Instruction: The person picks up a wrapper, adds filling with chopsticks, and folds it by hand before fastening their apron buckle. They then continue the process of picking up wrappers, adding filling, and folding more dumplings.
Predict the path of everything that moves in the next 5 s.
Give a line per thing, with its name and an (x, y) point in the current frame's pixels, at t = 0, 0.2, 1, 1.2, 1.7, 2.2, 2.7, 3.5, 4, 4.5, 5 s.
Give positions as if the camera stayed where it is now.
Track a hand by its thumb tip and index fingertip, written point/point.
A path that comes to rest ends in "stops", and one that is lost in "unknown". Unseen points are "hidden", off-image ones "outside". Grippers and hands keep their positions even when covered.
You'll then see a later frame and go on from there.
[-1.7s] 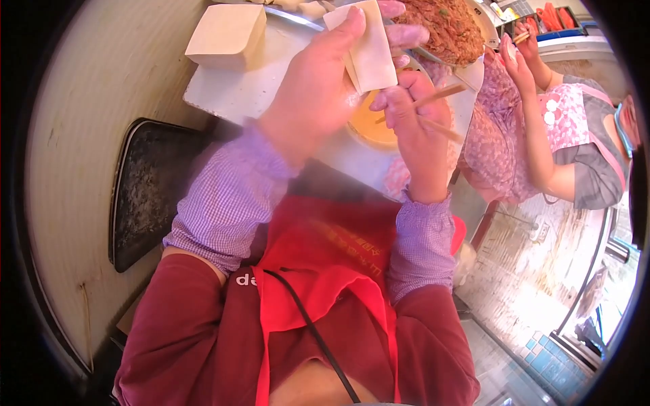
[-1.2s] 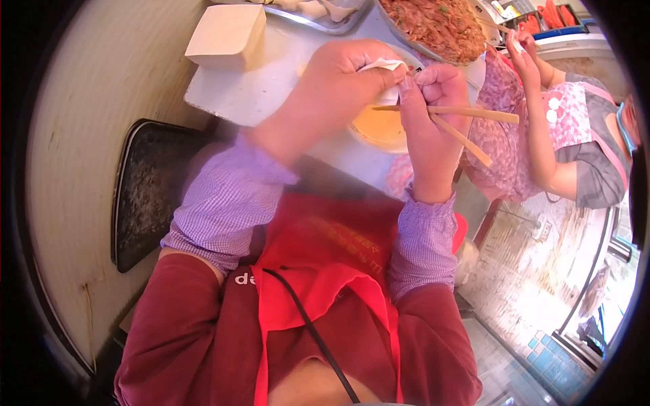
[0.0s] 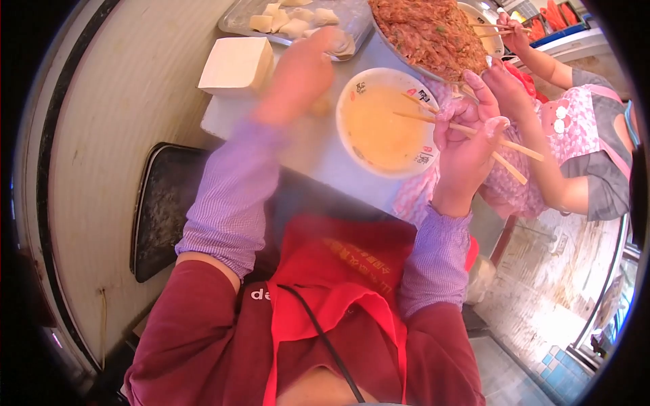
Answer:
pair of wooden chopsticks: (469, 133) (469, 127) (504, 146) (506, 146) (453, 136) (455, 119) (465, 132) (441, 140) (447, 136) (467, 136) (496, 133)
folded dumpling: (342, 44) (336, 43) (321, 31) (317, 28) (343, 68) (373, 89) (364, 80) (385, 101) (366, 95) (340, 38) (340, 38)
left hand: (326, 56)/(331, 29) (297, 50)/(302, 26) (337, 25)/(336, 23) (301, 15)/(306, 12) (336, 65)/(347, 60) (369, 78)/(390, 75) (353, 56)/(383, 56) (393, 106)/(401, 103) (375, 85)/(378, 91) (299, 18)/(312, 14) (241, 77)/(239, 64)
right hand: (508, 117)/(466, 77) (518, 118)/(473, 76) (491, 115)/(480, 106) (494, 117)/(479, 108) (436, 113)/(429, 110) (480, 115)/(470, 98) (478, 112)/(453, 111) (399, 100)/(404, 89) (416, 100)/(423, 86) (465, 98)/(460, 71) (509, 118)/(497, 103)

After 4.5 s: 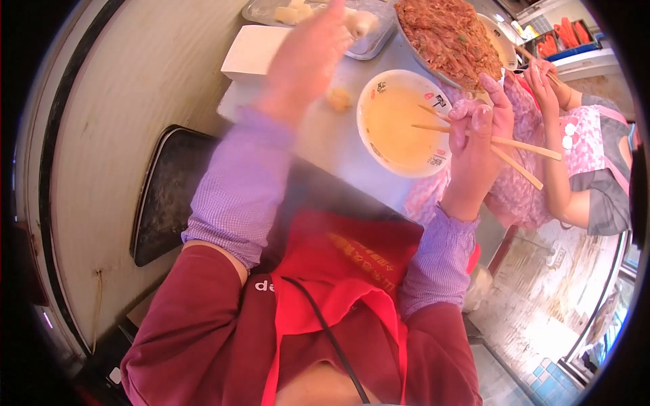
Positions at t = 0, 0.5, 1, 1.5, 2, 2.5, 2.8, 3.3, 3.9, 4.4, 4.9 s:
pair of wooden chopsticks: (485, 141) (509, 141) (510, 134) (506, 138) (494, 134) (505, 134) (495, 127) (445, 143) (465, 133) (477, 131) (466, 129)
dumpling wrapper: hidden hidden (283, 42) (271, 30) (390, 88) (405, 92) (399, 85) (388, 79) (403, 91) (381, 98) (375, 81)
left hand: (333, 12)/(343, 10) (267, 63)/(266, 51) (274, 55)/(272, 45) (252, 12)/(262, 6) (388, 82)/(390, 63) (384, 71)/(399, 70) (382, 85)/(390, 67) (373, 71)/(381, 63) (366, 56)/(379, 51) (376, 55)/(397, 57) (372, 45)/(404, 43)
right hand: (487, 105)/(483, 80) (522, 129)/(513, 114) (527, 143)/(521, 132) (519, 135)/(514, 121) (504, 125)/(498, 112) (513, 124)/(507, 111) (502, 116)/(495, 104) (436, 130)/(437, 123) (481, 125)/(475, 105) (490, 122)/(479, 106) (463, 108)/(440, 105)

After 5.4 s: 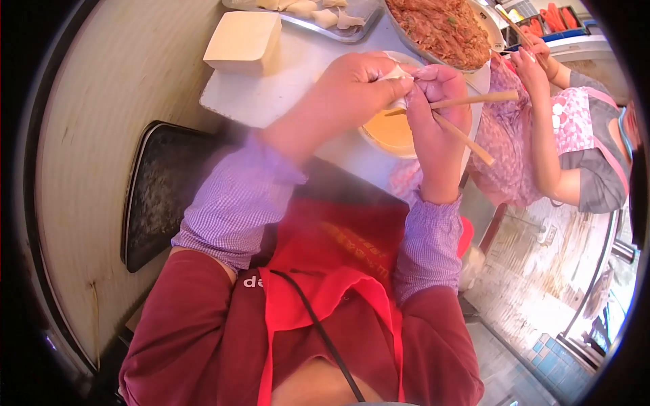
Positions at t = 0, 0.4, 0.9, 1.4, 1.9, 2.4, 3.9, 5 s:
pair of wooden chopsticks: (447, 112) (456, 116) (463, 108) (493, 101) (479, 92) (472, 89) (467, 114) (472, 121)
dumpling wrapper: (397, 83) (366, 62) hidden hidden hidden hidden hidden hidden
dumpling wrapper: hidden hidden hidden (255, 26) (346, 41) (399, 56) (352, 38) (352, 54)
left hand: (407, 76)/(411, 81) (371, 45)/(374, 53) (249, 24)/(248, 5) (249, 17)/(247, 13) (318, 13)/(345, 10) (391, 53)/(399, 48) (325, 20)/(350, 16) (328, 31)/(353, 26)
right hand: (410, 84)/(421, 73) (433, 79)/(442, 63) (495, 86)/(460, 61) (515, 102)/(507, 91) (492, 93)/(486, 84) (479, 80)/(471, 67) (470, 99)/(462, 89) (472, 104)/(467, 95)

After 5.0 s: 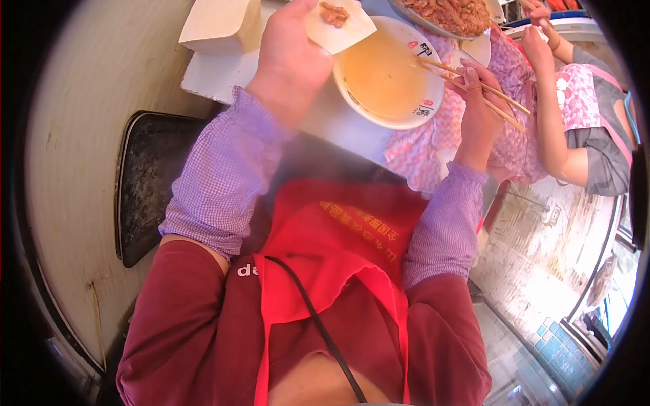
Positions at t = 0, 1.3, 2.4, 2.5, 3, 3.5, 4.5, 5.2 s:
pair of wooden chopsticks: (474, 89) (485, 94) (477, 83) (459, 81) (460, 81) (484, 77) (457, 81) (481, 63)
dumpling wrapper: (337, 20) (357, 26) (376, 40) (380, 44) (342, 27) (354, 28) (342, 13) hidden
left hand: outside outside/(362, 1) (338, 7)/(372, 12) (341, 9)/(375, 15) outside/(365, 3) (365, 9)/(388, 1) outside/(354, 5) (240, 18)/(234, 9)
right hand: (473, 71)/(467, 62) (498, 84)/(491, 70) (499, 90)/(493, 74) (488, 82)/(481, 65) (472, 69)/(464, 58) (493, 59)/(468, 50) (411, 46)/(430, 27) (495, 49)/(478, 34)

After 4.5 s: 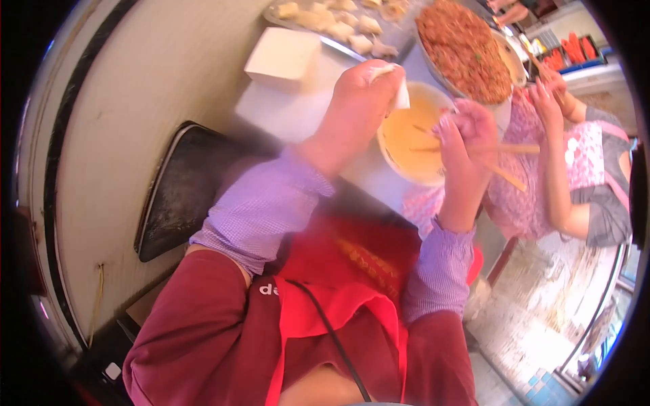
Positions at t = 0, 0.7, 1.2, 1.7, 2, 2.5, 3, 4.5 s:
pair of wooden chopsticks: (475, 153) (497, 136) (497, 116) (490, 117) (478, 121) (494, 155) (476, 148) (470, 148)
dumpling wrapper: hidden (298, 46) (321, 28) (417, 80) (422, 85) (400, 71) (394, 66) (425, 117)
left hand: (400, 71)/(403, 77) (303, 64)/(300, 55) (282, 6)/(303, 3) (399, 64)/(413, 65) (404, 70)/(416, 70) (390, 55)/(404, 50) (378, 46)/(398, 44) (439, 113)/(441, 117)
right hand: (443, 121)/(461, 106) (510, 124)/(498, 109) (514, 120)/(506, 106) (502, 113)/(494, 98) (482, 113)/(477, 101) (492, 137)/(483, 128) (483, 133)/(473, 124) (446, 117)/(454, 108)

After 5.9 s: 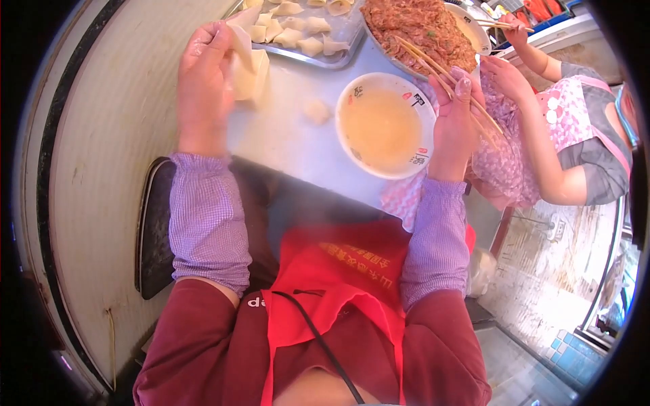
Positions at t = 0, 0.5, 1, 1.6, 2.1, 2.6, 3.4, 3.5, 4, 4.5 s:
pair of wooden chopsticks: (450, 86) (446, 85) (424, 107) (447, 114) (442, 108) (473, 99) (460, 104) (465, 112) (418, 131) (428, 129)
dumpling wrapper: (242, 37) (353, 60) (358, 58) (374, 77) (373, 85) (363, 81) (362, 92) (355, 87) (360, 87) (369, 99)
left hand: (224, 30)/(237, 23) (341, 50)/(350, 48) (331, 48)/(346, 44) (348, 56)/(374, 53) (345, 54)/(372, 51) (345, 61)/(363, 59) (371, 90)/(391, 69) (363, 72)/(386, 61) (350, 60)/(383, 62) (381, 91)/(389, 95)
right hand: (469, 83)/(458, 70) (458, 76)/(447, 63) (422, 99)/(418, 91) (469, 113)/(456, 97) (478, 102)/(461, 77) (484, 90)/(476, 78) (485, 102)/(468, 87) (493, 105)/(466, 96) (382, 109)/(384, 101) (391, 101)/(402, 97)

